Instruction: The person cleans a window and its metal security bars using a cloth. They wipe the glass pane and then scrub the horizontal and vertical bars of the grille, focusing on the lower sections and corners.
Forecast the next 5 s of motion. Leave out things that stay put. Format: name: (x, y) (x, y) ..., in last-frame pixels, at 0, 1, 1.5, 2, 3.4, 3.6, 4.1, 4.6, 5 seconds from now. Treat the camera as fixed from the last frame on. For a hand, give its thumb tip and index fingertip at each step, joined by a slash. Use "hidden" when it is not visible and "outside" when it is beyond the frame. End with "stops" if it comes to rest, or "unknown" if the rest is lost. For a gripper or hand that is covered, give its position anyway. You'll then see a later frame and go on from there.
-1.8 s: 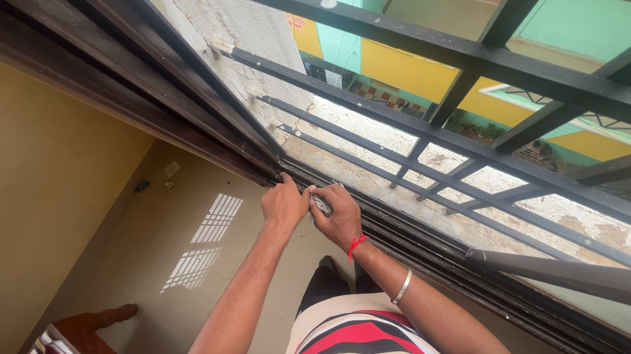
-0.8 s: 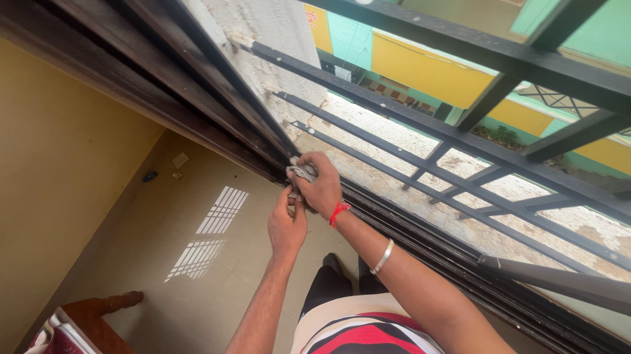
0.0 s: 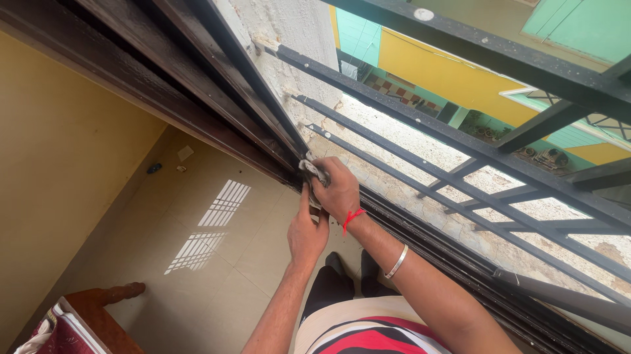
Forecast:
gray-white cleaning cloth: (313, 172) (307, 166) (306, 158) (306, 166) (308, 173) (309, 172) (299, 174) (295, 176) (302, 181)
left hand: (325, 212)/(305, 186) (335, 216)/(321, 193) (336, 216)/(322, 198) (337, 214)/(326, 202) (337, 210)/(317, 189) (336, 211)/(317, 190) (338, 221)/(328, 211) (336, 218)/(326, 205) (337, 219)/(328, 205)
right hand: (313, 176)/(314, 162) (307, 159)/(316, 148) (305, 164)/(304, 151) (315, 176)/(301, 147) (312, 168)/(307, 158) (313, 169)/(307, 161) (299, 175)/(290, 159) (296, 168)/(291, 158) (304, 174)/(297, 164)

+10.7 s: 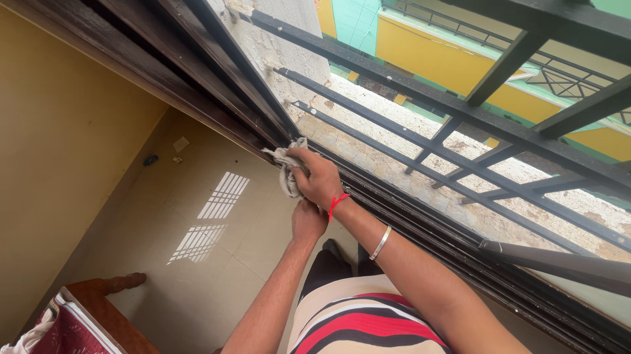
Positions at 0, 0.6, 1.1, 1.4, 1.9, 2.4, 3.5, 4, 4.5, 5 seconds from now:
gray-white cleaning cloth: (289, 167) (275, 157) (286, 165) (287, 165) (261, 160) (273, 164) (250, 148) (255, 144) (277, 163) (276, 164)
left hand: (324, 202)/(319, 203) (326, 208)/(325, 205) (328, 205)/(325, 198) (327, 202)/(322, 196) (333, 205)/(327, 191) (329, 204)/(327, 198) (332, 198)/(329, 192) (330, 200)/(326, 188) (324, 206)/(322, 203) (329, 199)/(326, 189)
right hand: (292, 167)/(289, 151) (266, 161)/(265, 148) (283, 165)/(277, 157) (285, 163)/(280, 160) (258, 147)/(254, 137) (273, 161)/(273, 148) (247, 145)/(246, 126) (256, 151)/(254, 138) (279, 166)/(278, 158) (276, 166)/(271, 149)

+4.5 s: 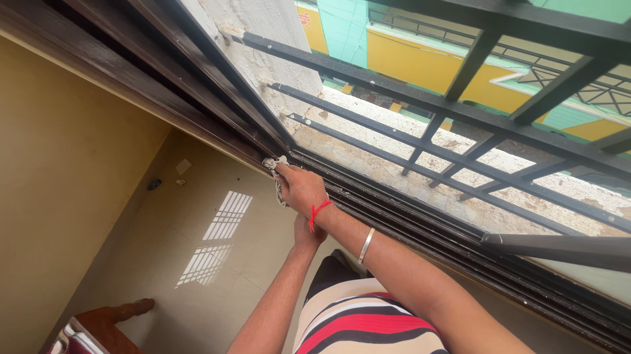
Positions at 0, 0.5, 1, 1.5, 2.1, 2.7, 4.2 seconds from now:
gray-white cleaning cloth: (277, 175) (275, 175) (284, 181) (283, 181) (303, 185) (295, 183) (313, 201)
left hand: (326, 214)/(324, 211) (330, 207)/(327, 197) (328, 213)/(324, 205) (326, 213)/(325, 204) (336, 225)/(314, 210) (339, 237)/(315, 211) (328, 213)/(317, 204)
right hand: (279, 178)/(277, 170) (276, 177)/(269, 161) (289, 177)/(279, 170) (288, 180)/(280, 170) (309, 178)/(306, 167) (299, 189)/(300, 183) (299, 182)/(292, 172)

